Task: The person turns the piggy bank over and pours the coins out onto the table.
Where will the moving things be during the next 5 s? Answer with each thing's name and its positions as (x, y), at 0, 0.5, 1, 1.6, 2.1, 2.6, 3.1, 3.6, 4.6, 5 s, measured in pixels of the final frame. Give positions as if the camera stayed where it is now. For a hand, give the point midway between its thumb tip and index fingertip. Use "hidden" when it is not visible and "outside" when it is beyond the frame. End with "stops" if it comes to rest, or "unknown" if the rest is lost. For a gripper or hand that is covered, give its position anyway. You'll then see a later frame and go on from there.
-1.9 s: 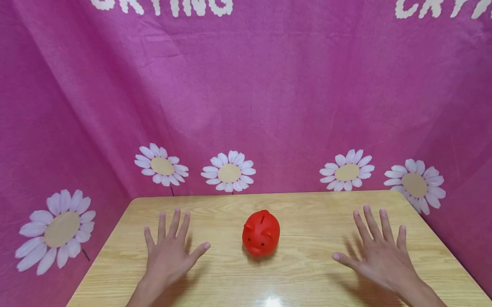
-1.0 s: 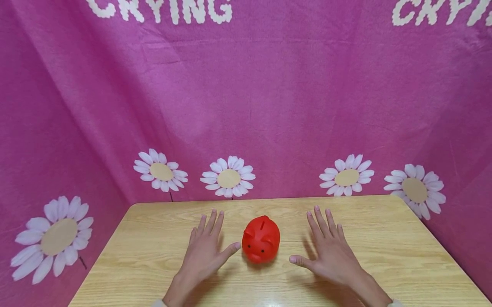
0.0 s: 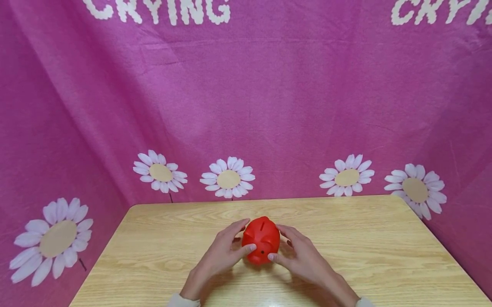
red piggy bank: (261, 240) (261, 240) (260, 234) (267, 218) (268, 223) (268, 224) (268, 227) (272, 221) (270, 220) (268, 222)
left hand: (256, 228) (256, 232) (256, 225) (259, 211) (266, 216) (264, 214) (261, 212) (261, 211) (263, 214) (259, 210)
right hand: (272, 236) (272, 236) (274, 229) (283, 212) (285, 214) (281, 218) (279, 220) (286, 214) stops

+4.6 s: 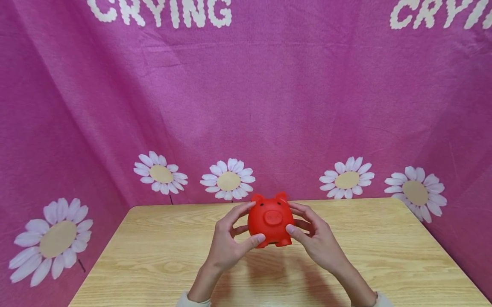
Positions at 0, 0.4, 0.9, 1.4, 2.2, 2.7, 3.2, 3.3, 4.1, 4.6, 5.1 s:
black round stopper: hidden (270, 244) (270, 244) (276, 237) (272, 232) (273, 230) (277, 228) (274, 229) (266, 224) (278, 227) (285, 223)
right hand: (286, 212) (284, 214) (283, 218) (288, 209) (285, 214) (285, 213) (287, 210) (287, 211) (281, 221) (278, 224) (284, 219)

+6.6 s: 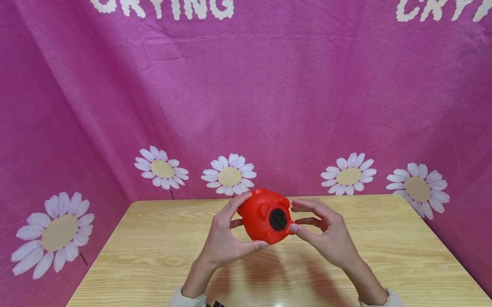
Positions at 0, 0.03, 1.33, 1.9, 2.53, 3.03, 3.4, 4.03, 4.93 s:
red piggy bank: (265, 216) (265, 216) (271, 221) (272, 223) stops
black round stopper: (278, 220) (278, 220) (284, 226) (286, 229) stops
left hand: (264, 213) (264, 213) (271, 220) (272, 221) stops
right hand: (292, 213) (292, 213) (286, 226) (287, 227) stops

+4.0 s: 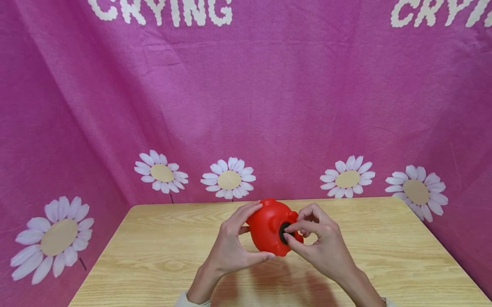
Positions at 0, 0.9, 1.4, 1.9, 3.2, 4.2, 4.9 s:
red piggy bank: (273, 227) (274, 227) (273, 227) (267, 222) (262, 220) stops
black round stopper: (286, 233) (286, 233) (286, 233) (297, 224) (330, 231) (343, 243) (345, 255)
left hand: (273, 225) (273, 225) (272, 224) (264, 220) (260, 218) stops
right hand: (287, 232) (289, 233) (290, 232) (302, 224) (332, 231) (343, 239) (343, 240)

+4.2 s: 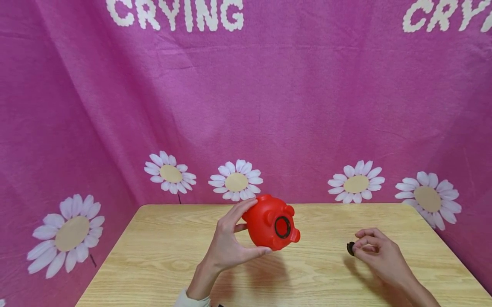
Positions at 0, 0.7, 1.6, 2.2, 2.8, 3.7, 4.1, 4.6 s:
red piggy bank: (270, 223) (270, 222) (272, 224) (274, 225) (276, 227) (279, 229) (279, 231) (280, 224)
black round stopper: (351, 248) (356, 260) stops
right hand: (352, 245) (351, 245) (331, 235) (312, 226) (300, 215) (292, 213) (293, 213) (295, 208)

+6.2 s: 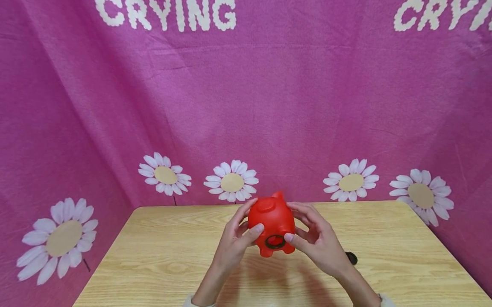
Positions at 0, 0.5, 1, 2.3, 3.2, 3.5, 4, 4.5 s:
left hand: (262, 208) (269, 215) (268, 217) (265, 213) (268, 219) (268, 224) (268, 223) (267, 219)

